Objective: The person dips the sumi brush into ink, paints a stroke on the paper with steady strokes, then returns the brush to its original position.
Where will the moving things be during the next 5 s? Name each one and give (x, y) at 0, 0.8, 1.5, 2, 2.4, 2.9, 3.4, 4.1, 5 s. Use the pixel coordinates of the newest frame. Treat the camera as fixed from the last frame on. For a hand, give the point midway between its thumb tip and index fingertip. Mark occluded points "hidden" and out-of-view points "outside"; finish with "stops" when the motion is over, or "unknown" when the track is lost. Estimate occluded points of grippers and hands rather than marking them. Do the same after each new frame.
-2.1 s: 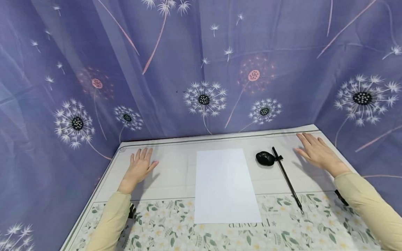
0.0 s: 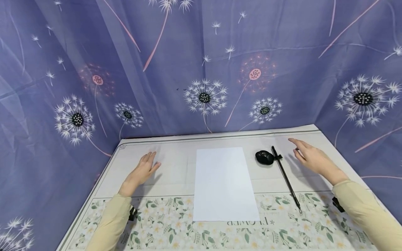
left hand: (159, 157) (161, 159) (164, 161) (166, 163) (168, 164) (172, 168) (177, 172) (184, 175) (194, 183)
right hand: (293, 144) (293, 150) (291, 153) (292, 156) (291, 158) (290, 162) (291, 164) (290, 167) (286, 172)

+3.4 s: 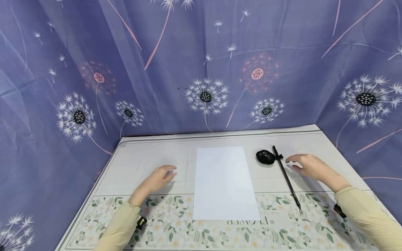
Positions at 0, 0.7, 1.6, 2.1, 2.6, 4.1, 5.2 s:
black sumi brush: (286, 177) (286, 177) (286, 177) (287, 177) (286, 177) (283, 176) (279, 168)
left hand: (178, 171) (185, 174) (194, 183) (199, 187) (202, 189) stops
right hand: (292, 164) (291, 167) (287, 172) (285, 175) (287, 177) (284, 178) (279, 169)

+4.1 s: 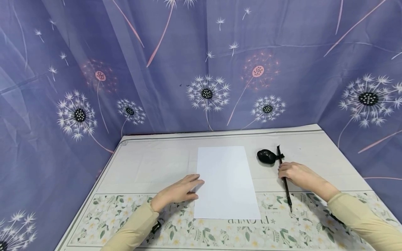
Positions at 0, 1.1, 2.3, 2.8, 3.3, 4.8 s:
black sumi brush: (284, 175) (280, 167) (278, 159) (278, 157) (278, 155) (281, 147)
right hand: (285, 177) (280, 169) (276, 160) (276, 158) (277, 155) (282, 148)

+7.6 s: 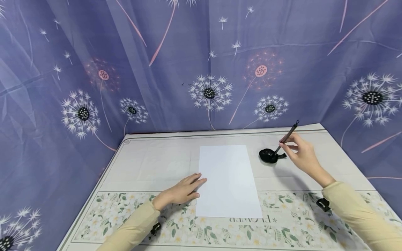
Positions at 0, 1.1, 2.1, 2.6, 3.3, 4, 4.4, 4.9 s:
black sumi brush: (285, 140) (288, 138) (306, 136) (305, 129) (302, 126) (296, 124) (292, 123) (286, 124)
right hand: (284, 143) (287, 140) (307, 133) (306, 129) (303, 125) (298, 122) (295, 121) (288, 122)

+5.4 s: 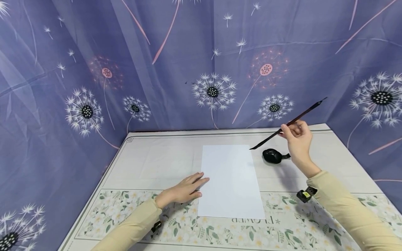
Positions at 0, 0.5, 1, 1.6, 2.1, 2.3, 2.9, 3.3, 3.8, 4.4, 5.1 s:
black sumi brush: (286, 125) (282, 126) (279, 126) (275, 126) (270, 129) (269, 129) (265, 130) (263, 131) (260, 131) (255, 132) (251, 133)
right hand: (288, 124) (284, 125) (281, 125) (277, 126) (271, 128) (270, 129) (267, 129) (265, 130) (262, 131) (256, 131) (252, 132)

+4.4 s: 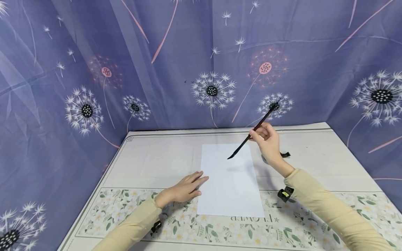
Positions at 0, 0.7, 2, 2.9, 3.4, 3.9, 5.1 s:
black sumi brush: (254, 131) (250, 132) (243, 134) (235, 140) (233, 142) (232, 142) (227, 145)
right hand: (255, 130) (251, 131) (243, 135) (236, 141) (234, 142) (232, 143) (227, 145)

